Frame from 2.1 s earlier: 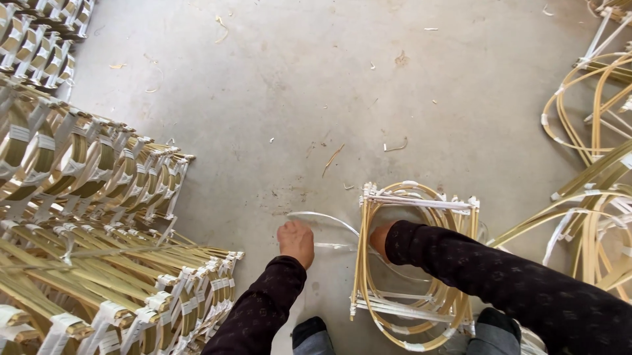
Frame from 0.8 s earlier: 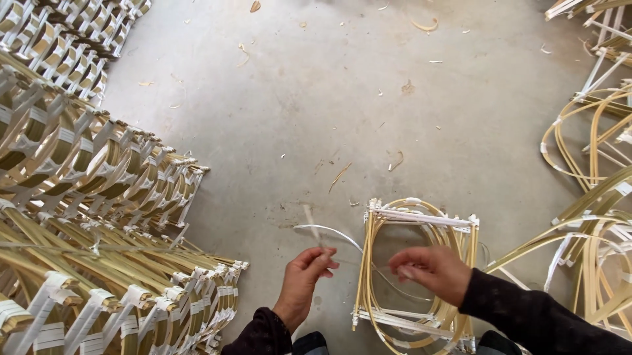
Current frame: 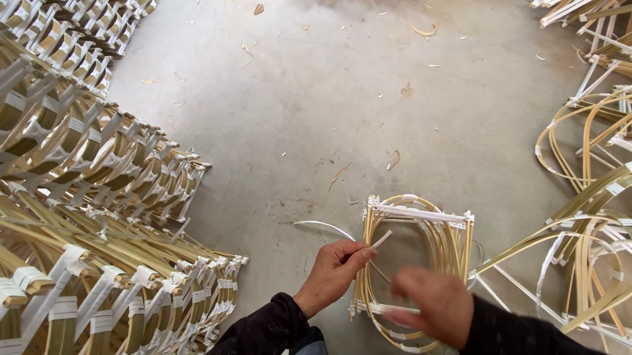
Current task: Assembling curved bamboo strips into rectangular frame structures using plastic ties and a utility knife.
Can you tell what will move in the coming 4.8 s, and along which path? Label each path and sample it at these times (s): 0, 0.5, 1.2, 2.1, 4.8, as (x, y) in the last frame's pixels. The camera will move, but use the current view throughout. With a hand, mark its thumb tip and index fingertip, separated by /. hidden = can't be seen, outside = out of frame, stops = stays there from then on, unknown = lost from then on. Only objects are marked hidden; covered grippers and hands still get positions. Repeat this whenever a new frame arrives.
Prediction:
white plastic tie: (378, 243) (393, 252) (394, 248) (381, 238) (376, 236)
left hand: (369, 254)/(374, 256) (380, 259)/(384, 258) (387, 253)/(390, 247) (353, 214)/(360, 226) (371, 238)/(369, 234)
right hand: (390, 314)/(400, 286) (386, 343)/(393, 322) (384, 254)/(384, 251) (408, 222)/(408, 227) unknown

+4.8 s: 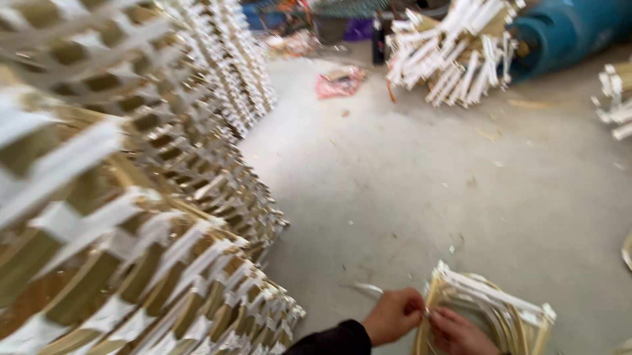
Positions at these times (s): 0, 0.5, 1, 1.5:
bundle of curved bamboo frames: (481, 320) (481, 320) (489, 345) (428, 346)
left hand: (421, 313)/(420, 309) (418, 328)/(412, 322) outside outside

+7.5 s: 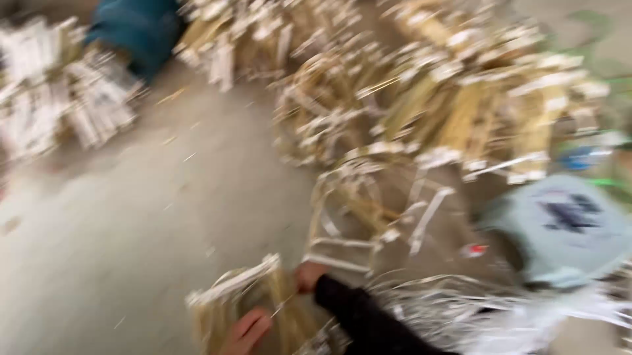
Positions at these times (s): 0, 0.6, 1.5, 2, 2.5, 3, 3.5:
white plastic tie: (282, 304) (298, 307) (315, 297) (310, 294) (312, 302) (313, 301) (310, 294)
left hand: (275, 337)/(275, 345) (265, 317)/(271, 331) (298, 309)/(296, 306) (294, 306)/(293, 308) (293, 310)/(291, 306) (294, 316)/(289, 314) (253, 289)/(239, 251)
right hand: (305, 270)/(305, 265) (313, 280)/(312, 283) (316, 300)/(313, 294) (309, 295)/(304, 289) (313, 309)/(308, 309) (317, 301)/(311, 293) (331, 280)/(326, 278)

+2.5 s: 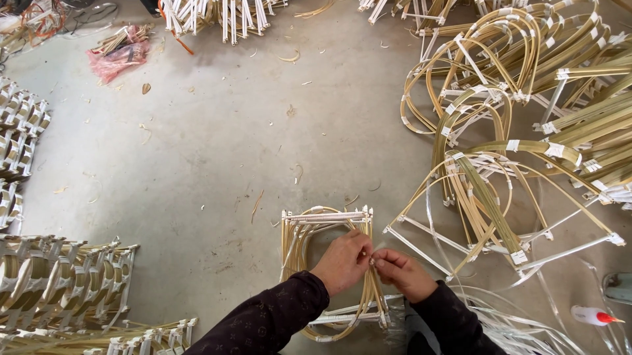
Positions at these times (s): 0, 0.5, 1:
left hand: (365, 261)/(364, 257) (367, 269)/(363, 264) (328, 222)/(330, 181)
right hand: (377, 267)/(371, 264) (381, 260)/(377, 249) (397, 245)/(391, 240)

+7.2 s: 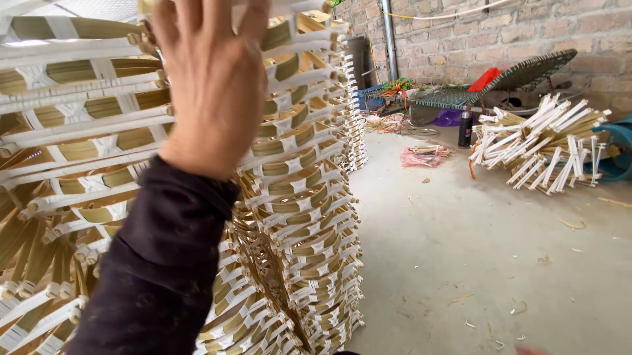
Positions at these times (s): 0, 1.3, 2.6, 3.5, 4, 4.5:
bundle of curved bamboo frames: (262, 35) (278, 16) (270, 22) (276, 44) (278, 55) (256, 52)
tall stack of bamboo frames: (296, 197) (304, 138) (303, 151) (306, 198) (277, 186) (291, 153)
left hand: (232, 39)/outside (259, 92)/(252, 38) (291, 94)/(291, 23) unknown
right hand: (524, 347)/(521, 330) (332, 105)/(332, 80) (336, 116)/(333, 99) (368, 334)/(361, 312) (352, 291)/(348, 290) (381, 213)/(378, 219)

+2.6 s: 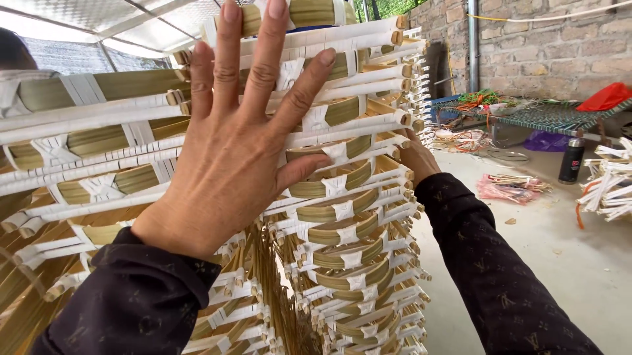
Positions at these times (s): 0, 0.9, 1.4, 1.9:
bundle of curved bamboo frames: (296, 54) (307, 87) (311, 102) (274, 101)
tall stack of bamboo frames: (346, 222) (353, 234) (315, 235) (323, 246)
right hand: (399, 151)/(397, 130) outside outside/(394, 353) (449, 278)/(443, 281)

